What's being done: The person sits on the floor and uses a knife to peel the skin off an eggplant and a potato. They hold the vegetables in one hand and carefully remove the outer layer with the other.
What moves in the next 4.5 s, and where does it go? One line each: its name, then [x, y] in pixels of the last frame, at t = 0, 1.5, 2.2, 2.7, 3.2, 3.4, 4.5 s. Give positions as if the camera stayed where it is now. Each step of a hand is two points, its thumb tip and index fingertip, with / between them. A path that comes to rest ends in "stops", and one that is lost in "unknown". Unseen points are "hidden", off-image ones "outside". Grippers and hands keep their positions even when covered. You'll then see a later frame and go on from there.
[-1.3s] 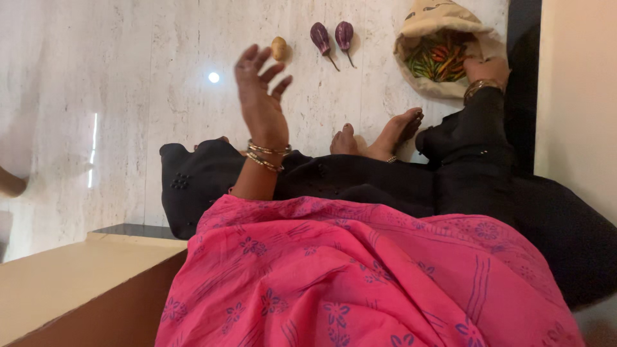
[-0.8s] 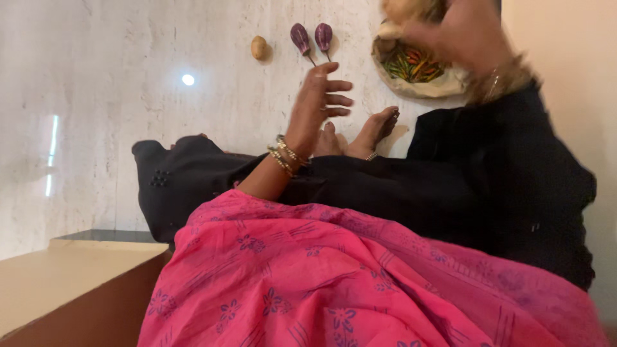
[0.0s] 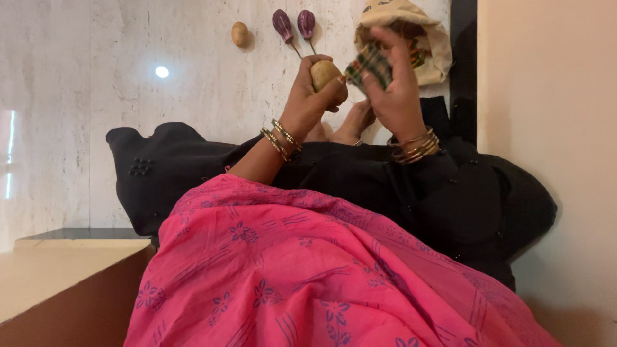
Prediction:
folded dark green checkered cloth: [368, 67] [350, 86] [341, 82] [342, 82] [346, 77] [337, 72] [347, 79]
left hand: [340, 76]/[329, 61] [317, 53]/[323, 56] [322, 61]/[322, 59] [318, 57]/[323, 52] [321, 61]/[327, 62] [310, 57]/[324, 60] [320, 62]/[326, 58]
right hand: [364, 73]/[373, 33] [341, 81]/[335, 66] [348, 80]/[333, 66] [346, 84]/[330, 67] [352, 83]/[335, 61] [348, 87]/[328, 73] [351, 85]/[335, 64]

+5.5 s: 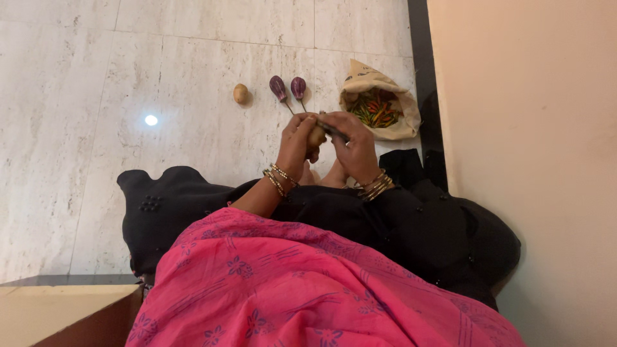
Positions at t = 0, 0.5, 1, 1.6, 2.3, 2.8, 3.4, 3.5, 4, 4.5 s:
large potato: [315, 132] [311, 128] [312, 130] [317, 129] [315, 132] [312, 128] [310, 122] [310, 121] [321, 117] [335, 122]
folded dark green checkered cloth: [333, 130] [331, 136] [333, 132] [348, 121] [334, 129] [332, 129] [331, 129] [332, 129] [344, 126] [358, 117]
left hand: [310, 116]/[316, 117] [300, 112]/[310, 113] [315, 117]/[318, 116] [314, 115]/[319, 120] [309, 114]/[317, 121] [310, 115]/[315, 111] [310, 114]/[311, 109] [311, 113]/[312, 110] [325, 107]/[314, 100] [335, 115]/[332, 97]
right hand: [333, 134]/[321, 116] [329, 137]/[319, 119] [333, 134]/[324, 116] [343, 123]/[341, 110] [333, 129]/[323, 115] [332, 130]/[322, 116] [332, 130]/[321, 113] [336, 130]/[322, 113] [346, 128]/[335, 108] [356, 117]/[350, 98]

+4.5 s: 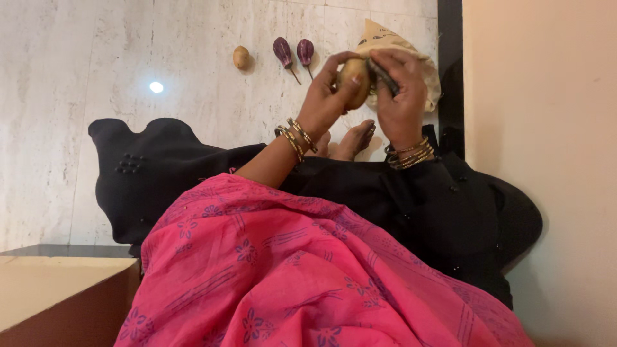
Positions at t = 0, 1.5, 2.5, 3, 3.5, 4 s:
large potato: [354, 83] [314, 72] [327, 85] [315, 69] [335, 91] [323, 75]
folded dark green checkered cloth: [382, 76] [357, 93] [365, 80] [345, 97] [360, 83] [355, 81]
left hand: [355, 74]/[352, 54] [326, 62]/[320, 61] [333, 72]/[333, 70] [316, 57]/[319, 44] [340, 82]/[336, 67] [327, 77]/[318, 52]
right hand: [378, 77]/[374, 53] [357, 96]/[348, 78] [363, 84]/[356, 63] [350, 101]/[334, 83] [357, 86]/[349, 64] [359, 86]/[351, 64]

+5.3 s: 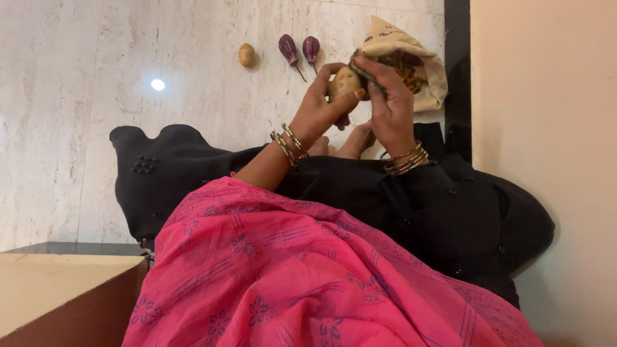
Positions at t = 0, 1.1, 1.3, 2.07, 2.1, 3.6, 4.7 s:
large potato: [344, 88] [327, 83] [318, 67] [316, 69] [316, 69] [317, 69] [323, 75]
folded dark green checkered cloth: [365, 73] [350, 91] [343, 102] [344, 99] [345, 98] [350, 94] [349, 93]
left hand: [355, 92]/[344, 68] [326, 66]/[331, 70] [315, 60]/[321, 59] [317, 59]/[320, 57] [317, 59]/[321, 58] [339, 67]/[320, 54] [320, 62]/[327, 60]
right hand: [370, 80]/[360, 60] [349, 99]/[342, 74] [343, 106]/[335, 86] [346, 105]/[335, 85] [350, 103]/[338, 82] [356, 95]/[345, 74] [346, 102]/[341, 74]

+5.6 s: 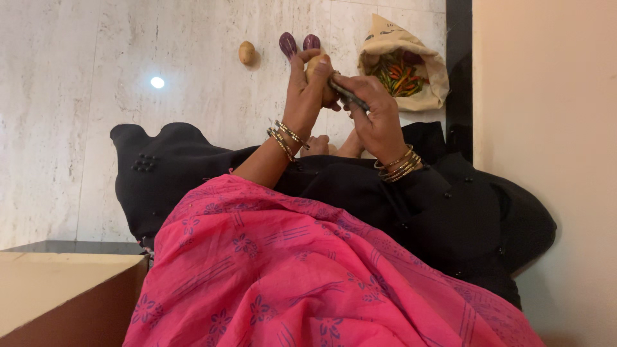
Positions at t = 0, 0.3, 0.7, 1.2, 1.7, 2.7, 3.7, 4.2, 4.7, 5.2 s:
large potato: [321, 77] [326, 81] [335, 89] [326, 75] [336, 86] [329, 78] [324, 72] [330, 79] [332, 80] [320, 68]
folded dark green checkered cloth: [347, 93] [361, 83] [358, 87] [358, 85] [361, 84] [361, 94] [360, 81] [359, 84] [362, 80] [347, 93]
left hand: [324, 63]/[322, 55] [339, 71]/[332, 61] [335, 69]/[338, 70] [322, 61]/[325, 50] [339, 72]/[338, 63] [350, 76]/[329, 60] [344, 70]/[331, 56] [345, 73]/[336, 65] [349, 72]/[333, 67] [328, 61]/[325, 56]
right hand: [353, 101]/[338, 77] [361, 87]/[354, 61] [355, 91]/[347, 65] [357, 88]/[350, 65] [358, 86]/[352, 62] [358, 93]/[347, 69] [362, 86]/[353, 64] [359, 88]/[350, 65] [363, 83]/[357, 60] [352, 98]/[338, 76]

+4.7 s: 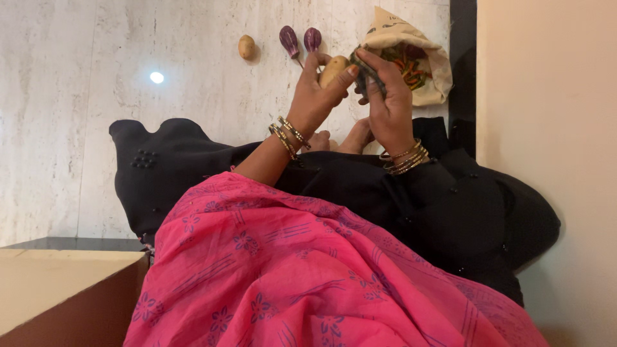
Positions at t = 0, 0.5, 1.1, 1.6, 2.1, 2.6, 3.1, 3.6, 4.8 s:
large potato: [335, 75] [322, 63] [338, 80] [331, 70] [326, 71] [343, 79] [325, 68] [344, 84] [334, 78]
folded dark green checkered cloth: [365, 75] [349, 89] [362, 76] [360, 72] [348, 87] [367, 80] [357, 88] [367, 81] [344, 80]
left hand: [352, 67]/[335, 63] [330, 56]/[327, 51] [333, 57]/[340, 62] [333, 58]/[329, 37] [318, 50]/[328, 42] [359, 77]/[348, 58] [344, 61]/[323, 53] [366, 93]/[355, 76] [319, 53]/[340, 61]
right hand: [366, 78]/[360, 55] [355, 94]/[341, 72] [361, 82]/[354, 59] [363, 80]/[356, 56] [359, 93]/[341, 74] [366, 81]/[357, 58] [358, 92]/[349, 69] [367, 86]/[356, 60] [350, 101]/[335, 85]

